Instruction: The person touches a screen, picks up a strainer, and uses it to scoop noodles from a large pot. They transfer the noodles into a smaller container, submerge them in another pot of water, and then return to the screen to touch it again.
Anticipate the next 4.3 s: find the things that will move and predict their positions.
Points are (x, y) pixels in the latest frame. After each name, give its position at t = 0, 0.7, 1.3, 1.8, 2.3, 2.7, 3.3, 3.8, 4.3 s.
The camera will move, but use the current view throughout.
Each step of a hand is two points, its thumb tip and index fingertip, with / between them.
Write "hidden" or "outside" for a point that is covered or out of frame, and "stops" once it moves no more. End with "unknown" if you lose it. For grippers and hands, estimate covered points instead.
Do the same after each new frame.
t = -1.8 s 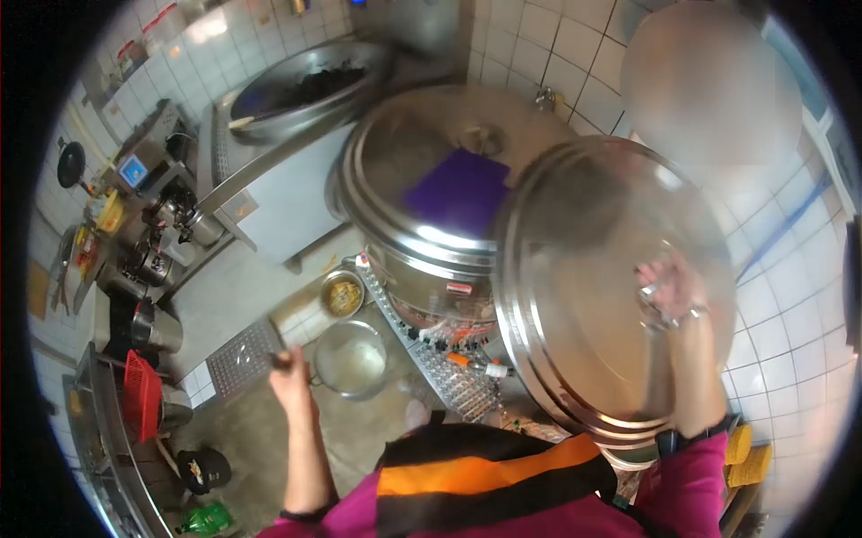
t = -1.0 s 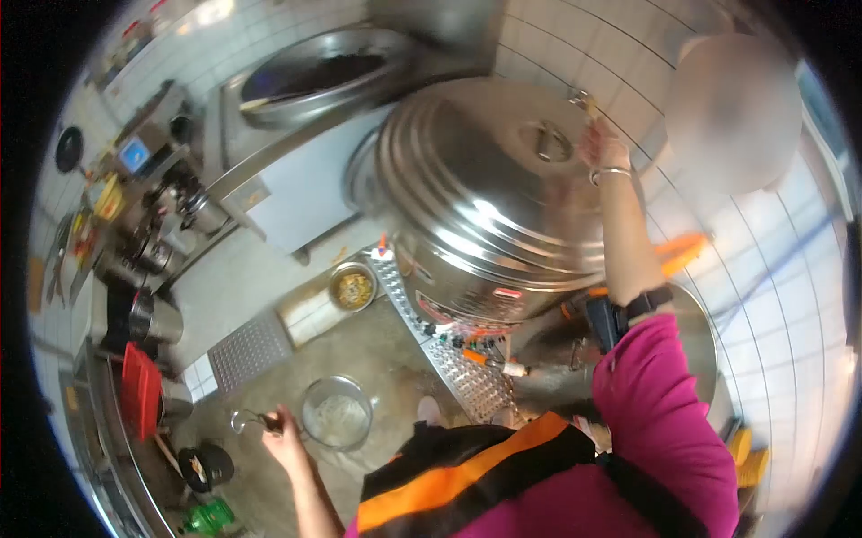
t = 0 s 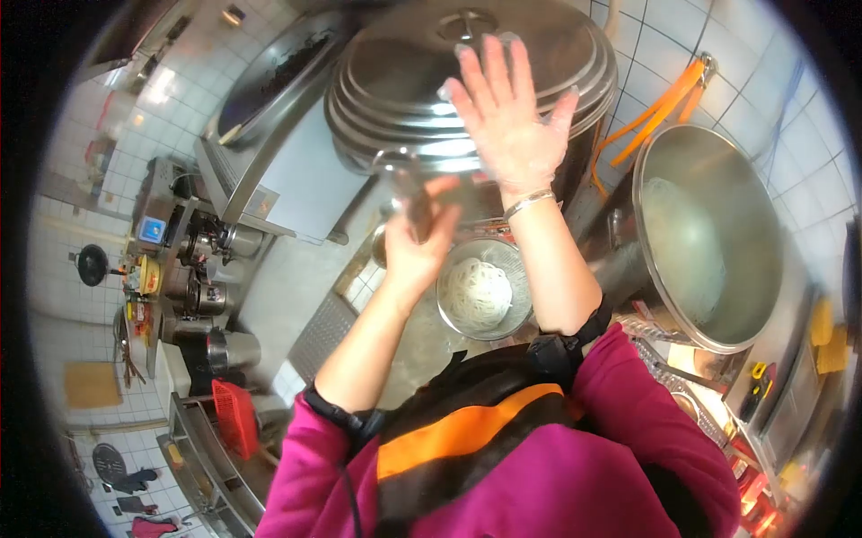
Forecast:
mesh noodle strainer with wooden handle: (474, 280) (476, 267) (466, 258) (452, 238) (460, 237) (463, 237) (454, 249) (512, 261) (554, 235)
left hand: (456, 210)/(455, 186) (467, 210)/(466, 209) (448, 184)/(446, 183) (436, 196)/(437, 192) (443, 197)/(444, 192) (444, 188)/(447, 183) (394, 212)/(397, 205) (449, 227)/(449, 226) (489, 192)/(485, 194)
right hand: (582, 99)/(526, 42) (575, 92)/(517, 40) (525, 88)/(465, 49) (520, 70)/(461, 38) (484, 60)/(482, 104) (486, 74)/(489, 90) (645, 184)/(635, 181) (680, 282)/(691, 254) (658, 273)/(660, 271)

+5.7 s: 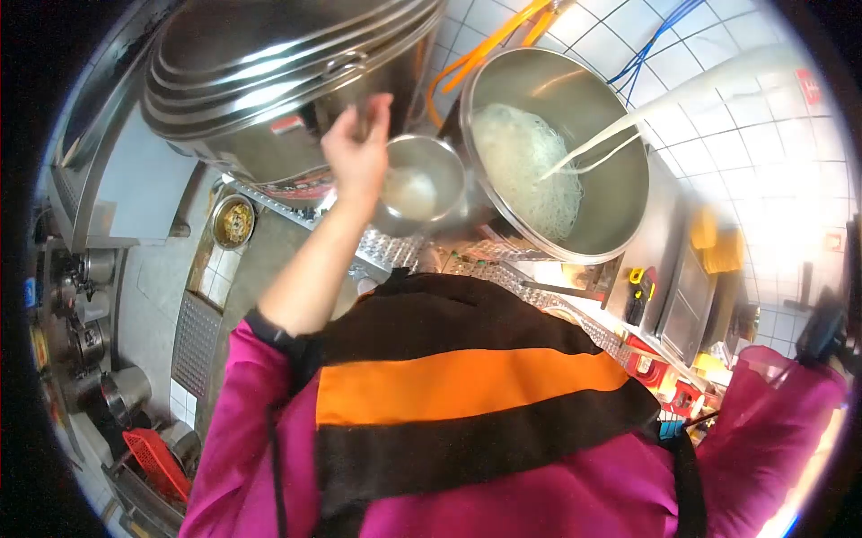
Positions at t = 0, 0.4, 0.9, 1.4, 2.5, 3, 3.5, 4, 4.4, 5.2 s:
mesh noodle strainer with wooden handle: (415, 180) (440, 174) (419, 178) (406, 151) (397, 145) (396, 151) (417, 171) (427, 184) (431, 191) (442, 229)
handful of white noodles: (660, 108) (632, 60) (432, 146) (406, 156) (412, 139) (401, 160) (421, 181) (423, 192) (424, 203) (436, 234)
few strands of white noodles: hidden hidden hidden hidden (552, 190) (571, 183) (615, 160) (590, 137) (606, 110) hidden
left hand: (385, 106)/(385, 101) (431, 101)/(424, 104) (368, 102)/(375, 94) (335, 102)/(343, 90) (254, 133)/(279, 112) (317, 106)/(325, 104) (354, 105)/(359, 103) (400, 116)/(400, 116) (424, 131)/(420, 129) (402, 165)/(405, 159)

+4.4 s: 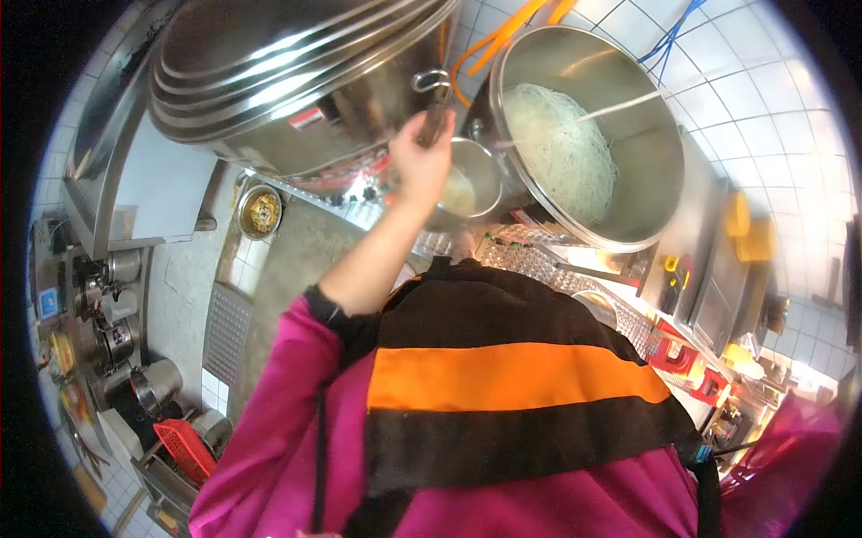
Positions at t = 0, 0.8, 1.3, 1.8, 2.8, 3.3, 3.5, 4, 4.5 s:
mesh noodle strainer with wooden handle: (463, 180) (472, 222) (558, 326) (651, 448) (708, 464) (726, 461) (729, 461) (732, 453) (753, 449)
handful of white noodles: (457, 192) (472, 230) (589, 369) (655, 464) (706, 468) hidden hidden hidden (751, 448)
left hand: (453, 117)/(448, 115) (432, 158)/(435, 151) (597, 311)/(593, 303) (698, 436)/(694, 434) (713, 468)/(715, 464) (720, 409)/(717, 408) (722, 432)/(720, 429) (762, 422)/(763, 420) (779, 420)/(781, 419)

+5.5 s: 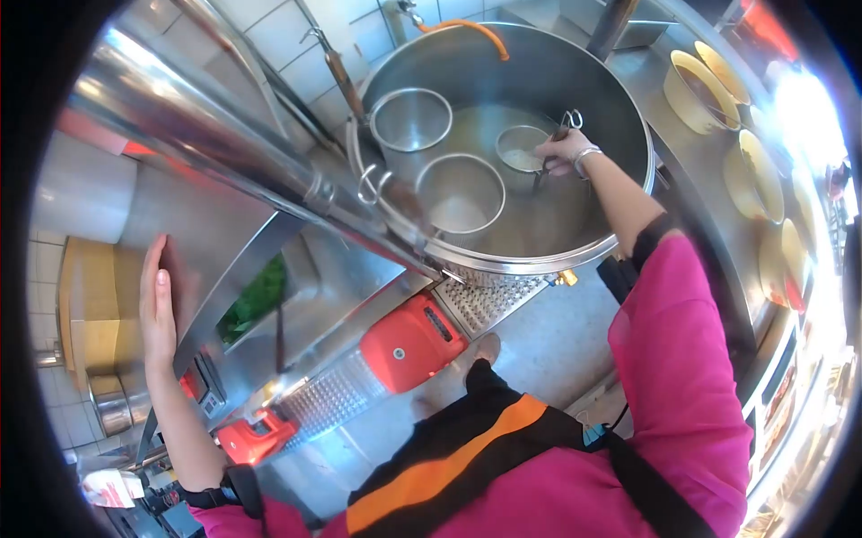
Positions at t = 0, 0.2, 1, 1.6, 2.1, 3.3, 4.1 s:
mesh noodle strainer with wooden handle: (528, 151) (525, 166) (548, 209) hidden hidden hidden hidden
right hand: (541, 149)/(549, 148) (568, 171)/(563, 159) unknown

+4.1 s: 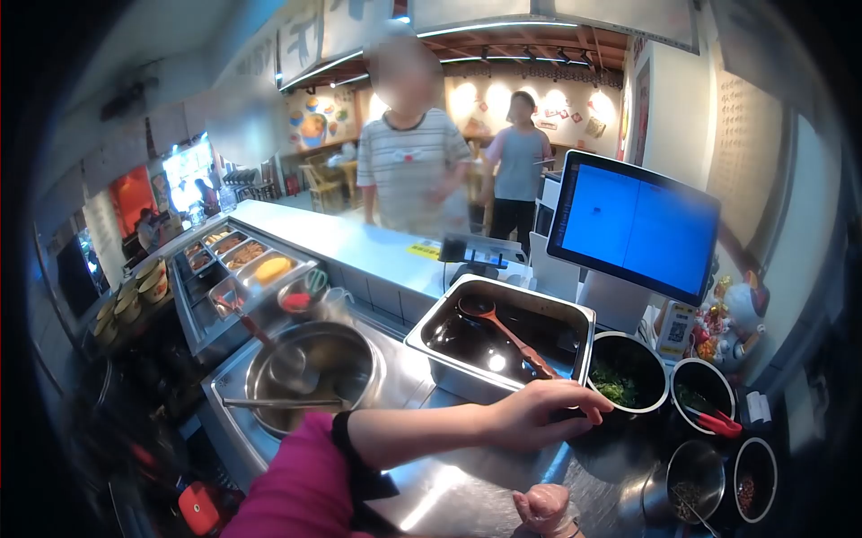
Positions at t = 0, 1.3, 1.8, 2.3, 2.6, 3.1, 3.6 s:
left hand: (586, 430)/(609, 408) (709, 261)/(699, 234) (624, 403)/(612, 389) (612, 339)/(587, 329) (625, 333)/(601, 326) (636, 321)/(616, 317) (655, 255)/(652, 212)
right hand: (522, 494)/(536, 502) (540, 452)/(537, 457) (536, 461)/(544, 472) (538, 459)/(548, 476) (537, 459)/(540, 474) (533, 458)/(544, 474) (530, 461)/(533, 468)

